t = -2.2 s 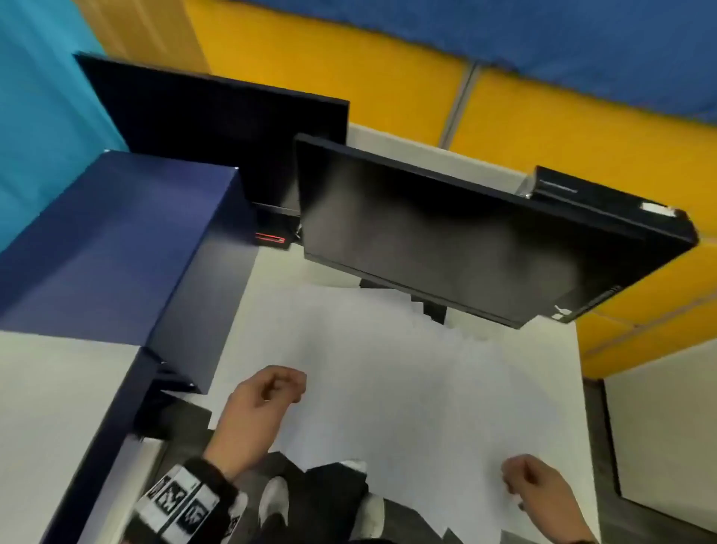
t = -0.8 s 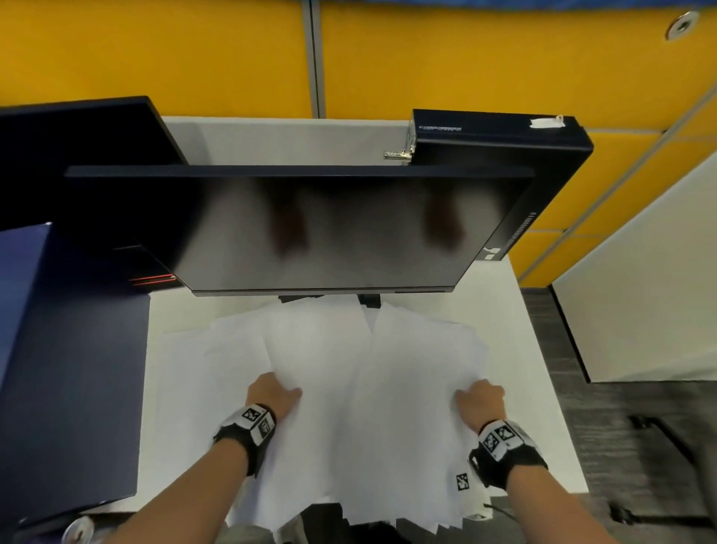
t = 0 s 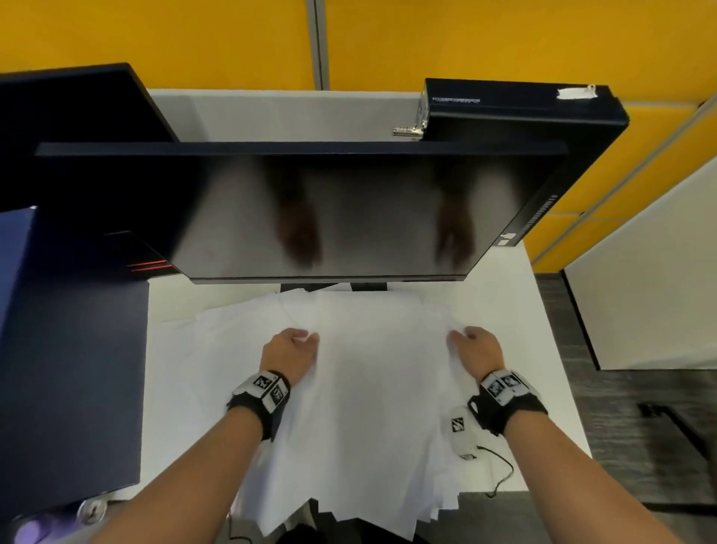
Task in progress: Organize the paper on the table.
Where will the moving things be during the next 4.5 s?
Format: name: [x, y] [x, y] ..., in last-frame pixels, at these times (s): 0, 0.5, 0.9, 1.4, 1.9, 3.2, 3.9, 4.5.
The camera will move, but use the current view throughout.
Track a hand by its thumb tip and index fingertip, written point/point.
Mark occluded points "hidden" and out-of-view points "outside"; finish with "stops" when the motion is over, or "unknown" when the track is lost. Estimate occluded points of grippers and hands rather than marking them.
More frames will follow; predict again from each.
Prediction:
stack of white paper sheets: [353, 398] [327, 405] [319, 409] [335, 408] [340, 404] [330, 408] [326, 409] [323, 409]
left hand: [317, 335]/[308, 338] [316, 398]/[312, 404] [214, 380]/[168, 394] [250, 349]/[231, 347] [252, 354]/[249, 355] [284, 364]/[281, 366] [275, 392]/[269, 411] [256, 358]/[245, 355]
right hand: [454, 335]/[458, 340] [437, 393]/[450, 385] [453, 350]/[474, 353] [422, 363]/[443, 348] [438, 350]/[454, 346] [401, 373]/[411, 367] [422, 390]/[432, 402] [419, 349]/[436, 347]

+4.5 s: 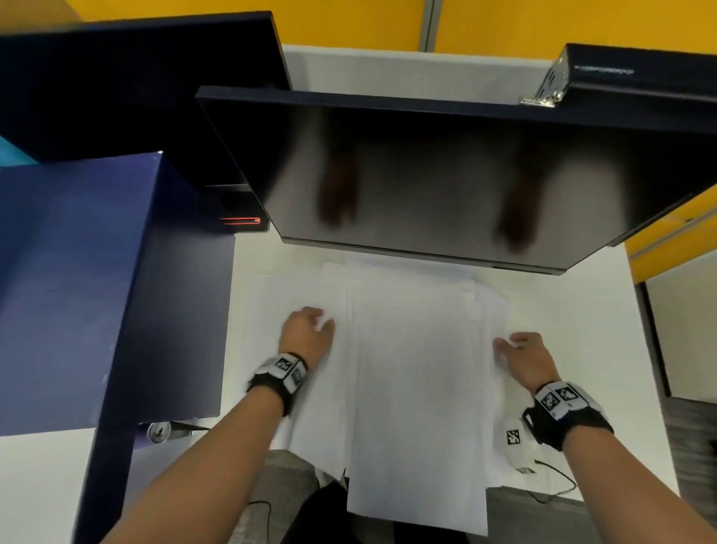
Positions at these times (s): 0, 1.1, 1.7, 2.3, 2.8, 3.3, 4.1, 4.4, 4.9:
stack of white paper sheets: [398, 381] [383, 392] [366, 386] [363, 383] [354, 379] [357, 385] [353, 392] [357, 389] [345, 367]
left hand: [333, 322]/[320, 317] [318, 362]/[313, 369] [298, 319]/[300, 334] [293, 315]/[300, 328] [290, 300]/[300, 318] [293, 369]/[289, 390] [295, 374]/[269, 392] [342, 351]/[306, 349] [307, 387]/[291, 371]
right hand: [497, 340]/[513, 341] [457, 379]/[465, 384] [425, 324]/[425, 321] [433, 316]/[433, 323] [421, 314]/[413, 319] [430, 380]/[427, 400] [427, 388]/[440, 405] [375, 354]/[415, 346] [393, 384]/[398, 357]

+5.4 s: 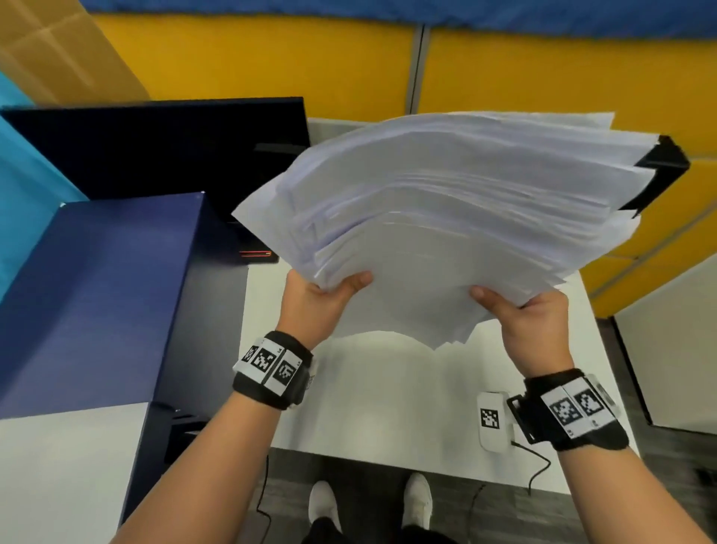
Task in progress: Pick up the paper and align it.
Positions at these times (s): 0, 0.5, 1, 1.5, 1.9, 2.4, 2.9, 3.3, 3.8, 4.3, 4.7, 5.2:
stack of white paper sheets: [431, 230] [420, 280] [418, 304] [415, 308] [422, 317] [424, 313] [423, 306] [423, 319] [427, 308] [436, 317] [438, 320] [415, 300]
left hand: [367, 273]/[357, 240] [371, 281]/[359, 260] [385, 306]/[372, 282] [389, 299]/[362, 278] [369, 253]/[370, 264] [382, 251]/[367, 246] [387, 307]/[376, 291] [391, 309]/[381, 287] [387, 292]/[379, 274] [395, 271]/[377, 260] [387, 251]/[389, 261] [408, 289]/[386, 271]
right hand: [473, 292]/[481, 277] [467, 296]/[480, 284] [449, 316]/[462, 297] [457, 315]/[470, 300] [477, 257]/[482, 270] [473, 265]/[494, 250] [456, 311]/[465, 297] [455, 330]/[463, 310] [464, 309]/[470, 296] [489, 284]/[500, 274] [504, 264]/[515, 256] [438, 281]/[447, 284]

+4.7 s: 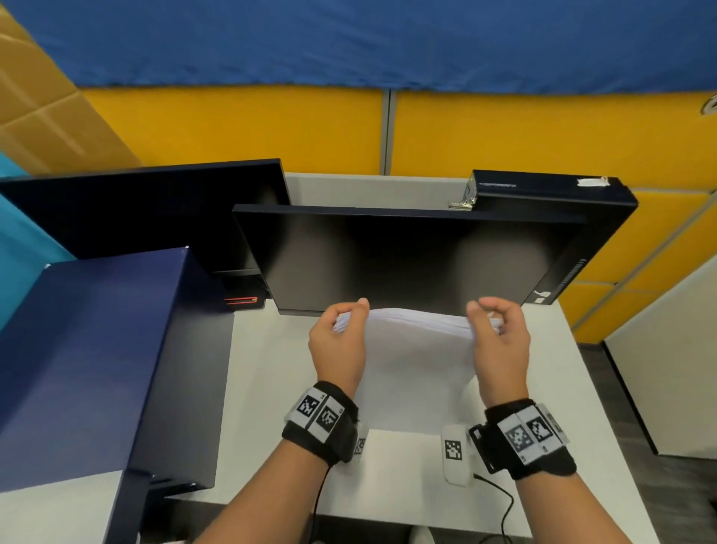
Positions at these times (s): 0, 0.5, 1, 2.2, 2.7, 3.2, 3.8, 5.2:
stack of white paper sheets: [414, 366] [390, 348] [410, 350] [413, 362] [413, 375] [410, 375] [409, 382] [399, 342]
left hand: [361, 300]/[364, 310] [381, 338]/[360, 320] [327, 334]/[326, 321] [348, 360]/[343, 353] [347, 353]/[331, 348] [326, 342]/[330, 352] [338, 377]/[340, 364] [394, 319]/[383, 307]
right hand: [473, 308]/[483, 298] [411, 327]/[420, 330] [483, 359]/[485, 337] [476, 369]/[481, 365] [479, 359]/[485, 356] [491, 346]/[487, 356] [469, 379]/[474, 374] [430, 341]/[433, 346]

